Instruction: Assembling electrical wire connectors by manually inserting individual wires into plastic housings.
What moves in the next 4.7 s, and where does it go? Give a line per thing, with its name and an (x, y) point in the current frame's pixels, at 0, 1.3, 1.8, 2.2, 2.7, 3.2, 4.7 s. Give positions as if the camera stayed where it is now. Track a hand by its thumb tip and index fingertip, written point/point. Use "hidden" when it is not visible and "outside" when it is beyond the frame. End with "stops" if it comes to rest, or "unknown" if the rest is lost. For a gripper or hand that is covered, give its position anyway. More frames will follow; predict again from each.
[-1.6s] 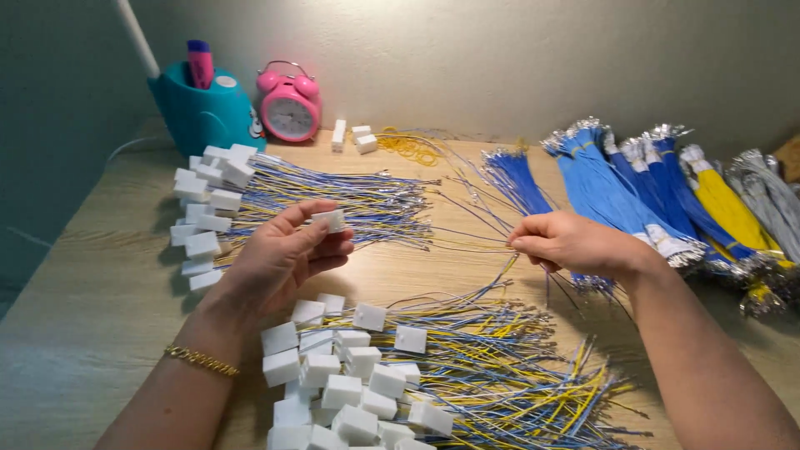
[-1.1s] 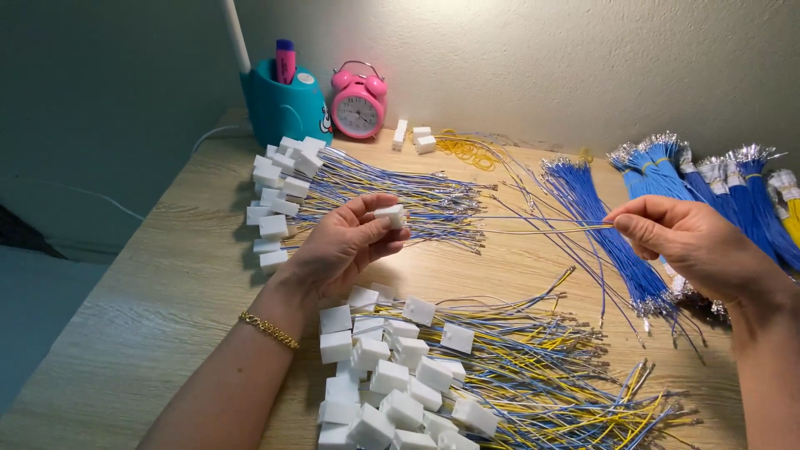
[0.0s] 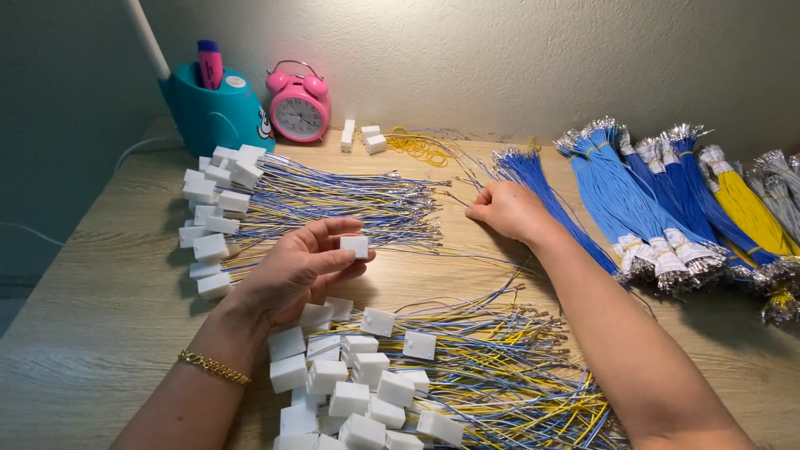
white connector housing with wires: (355, 247) (355, 245) (354, 247) (394, 215) hidden hidden (422, 207)
left hand: (354, 257)/(361, 224) (351, 250)/(361, 228) (350, 250)/(360, 228) (402, 200)/(407, 208) (437, 196)/(440, 203) (437, 197)/(438, 203) (441, 196)/(435, 196)
right hand: (466, 215)/(475, 217) (462, 204)/(461, 204) (456, 193)/(459, 200) (455, 190)/(454, 193) (451, 188)/(449, 189) (447, 191)/(442, 192) (442, 191)/(443, 191)

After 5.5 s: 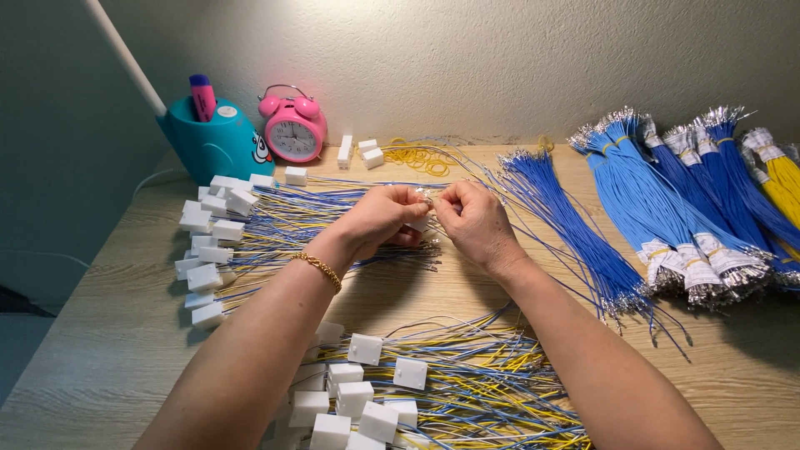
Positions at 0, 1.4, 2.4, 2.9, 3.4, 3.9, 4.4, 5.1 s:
white connector housing with wires: (419, 224) (418, 221) (417, 224) (416, 219) (414, 227) (425, 231) (397, 190) (343, 243)
single blue wire: hidden hidden hidden hidden hidden hidden (439, 185) (367, 234)
left hand: (433, 206)/(429, 208) (431, 205)/(429, 207) (431, 207)/(429, 211) (428, 202)/(427, 203) (429, 213)/(427, 213) (440, 220)/(435, 221) (396, 175)/(402, 176) (327, 241)/(348, 222)
right hand: (437, 203)/(442, 206) (439, 204)/(435, 207) (436, 203)/(429, 206) (433, 200)/(431, 201) (434, 201)/(434, 201) (433, 202)/(453, 214) (443, 185)/(440, 193) (373, 228)/(379, 234)

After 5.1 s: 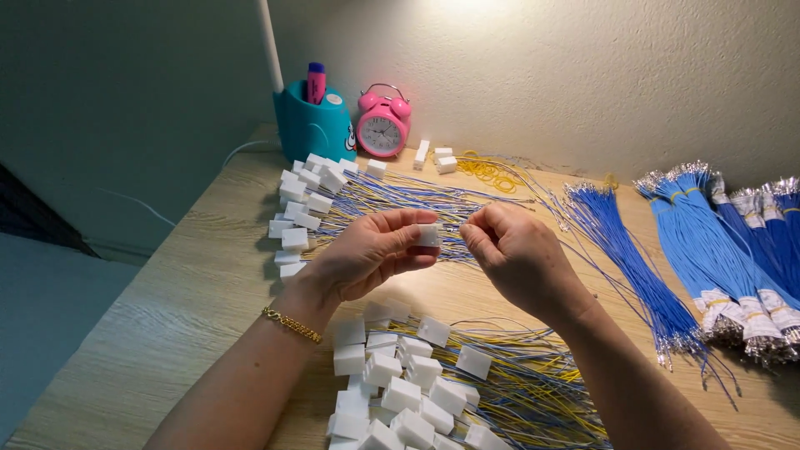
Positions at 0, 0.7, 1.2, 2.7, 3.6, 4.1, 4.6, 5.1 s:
white connector housing with wires: (428, 235) (433, 242) (435, 244) (412, 229) hidden hidden hidden hidden
single blue wire: (458, 230) (450, 236) (450, 239) (470, 233) (455, 247) (445, 278) (464, 258) (459, 249)
left hand: (417, 229)/(433, 217) (425, 234)/(437, 223) (427, 236)/(440, 226) (408, 221)/(417, 212) (449, 250)/(452, 245) (439, 275)/(450, 273) (456, 255)/(465, 253) (456, 251)/(460, 247)
right hand: (465, 226)/(468, 232) (455, 236)/(457, 244) (453, 235)/(454, 243) (472, 243)/(472, 248) (464, 258)/(462, 259) (453, 284)/(451, 281) (471, 261)/(467, 267) (465, 257)/(470, 264)

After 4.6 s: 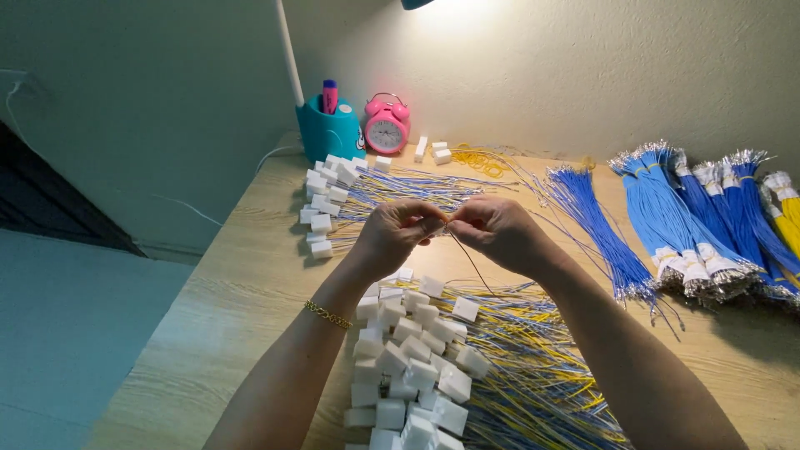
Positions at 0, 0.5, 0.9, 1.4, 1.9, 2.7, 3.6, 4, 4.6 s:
white connector housing with wires: hidden hidden hidden hidden (423, 211) (435, 223) (434, 222) (415, 213) (329, 190)
single blue wire: (448, 224) (448, 221) (440, 217) (442, 217) (453, 203) (445, 217) (445, 214) hidden hidden
left hand: (441, 222)/(447, 220) (445, 222)/(448, 219) (434, 216)/(437, 212) (435, 215)/(436, 208) (415, 207)/(426, 198) (427, 217)/(438, 208) (427, 215)/(437, 205) (408, 207)/(419, 199) (325, 185)/(331, 180)
right hand: (453, 226)/(451, 231) (453, 227)/(458, 232) (449, 224)/(441, 218) (449, 223)/(444, 220) (459, 204)/(453, 207) (447, 214)/(452, 220) (445, 214)/(447, 216) (444, 220)/(447, 200) (484, 205)/(480, 213)

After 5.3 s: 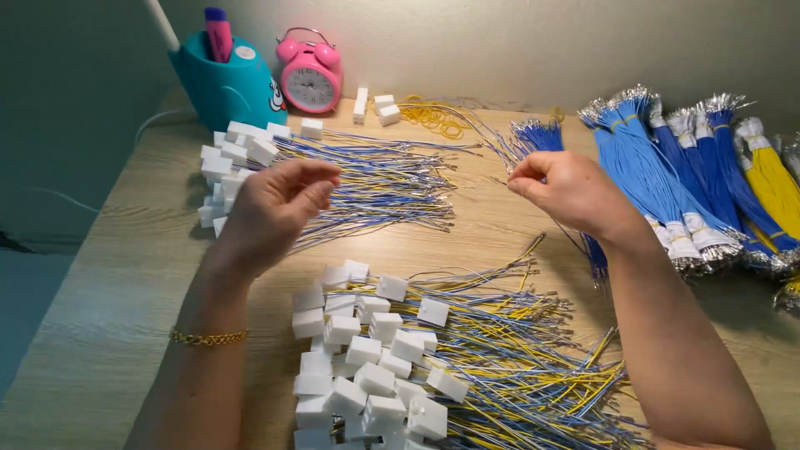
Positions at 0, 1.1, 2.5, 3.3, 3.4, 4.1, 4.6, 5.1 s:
white connector housing with wires: (434, 311) (433, 313) (368, 207) (389, 212) (391, 216) (390, 220) (393, 221) (394, 226)
single blue wire: hidden hidden hidden (506, 172) (472, 188) (425, 210) (423, 214) (415, 219)
left hand: (329, 189)/(343, 173) (406, 255)/(419, 250) (375, 205)/(379, 195) (390, 210)/(394, 197) (388, 214)/(397, 198) (379, 215)/(395, 202) (382, 217)/(397, 205) (384, 220)/(398, 207)
right hand: (515, 186)/(510, 181) (441, 335)/(452, 306) (584, 268)/(572, 263) (512, 178)/(511, 187) (485, 190)/(480, 197) (428, 214)/(430, 215) (433, 215)/(433, 222) (426, 222)/(426, 226)

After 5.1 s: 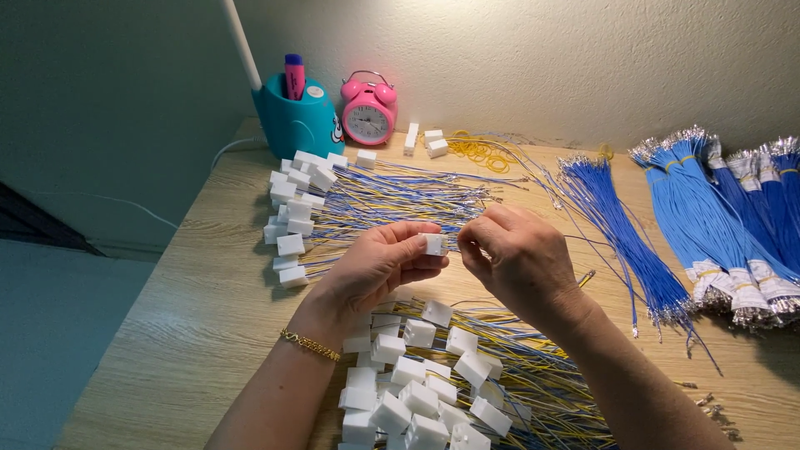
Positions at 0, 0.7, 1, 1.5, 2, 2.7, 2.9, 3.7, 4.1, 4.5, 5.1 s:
white connector housing with wires: (435, 245) (437, 247) (438, 248) (363, 198) (300, 194) hidden hidden hidden hidden hidden hidden
white connector housing with wires: hidden hidden hidden hidden hidden hidden hidden (484, 352) (494, 307) (435, 240) (412, 240)
left hand: (426, 239)/(439, 228) (429, 241)/(441, 232) (432, 241)/(443, 232) (357, 194)/(370, 183) (296, 190)/(300, 182) (338, 175)/(344, 158) (421, 244)/(437, 228) (476, 291)/(491, 280) (505, 321)/(521, 308) (436, 263)/(449, 231) (411, 243)/(423, 226)
right hand: (467, 243)/(467, 246) (457, 244)/(460, 246) (457, 241)/(461, 246) (523, 248)/(516, 263) (493, 227)/(491, 238) (525, 243)/(524, 241) (490, 294)/(500, 293) (489, 386)/(509, 388) (524, 342)/(523, 355) (645, 315)/(622, 315) (571, 215)/(574, 217)

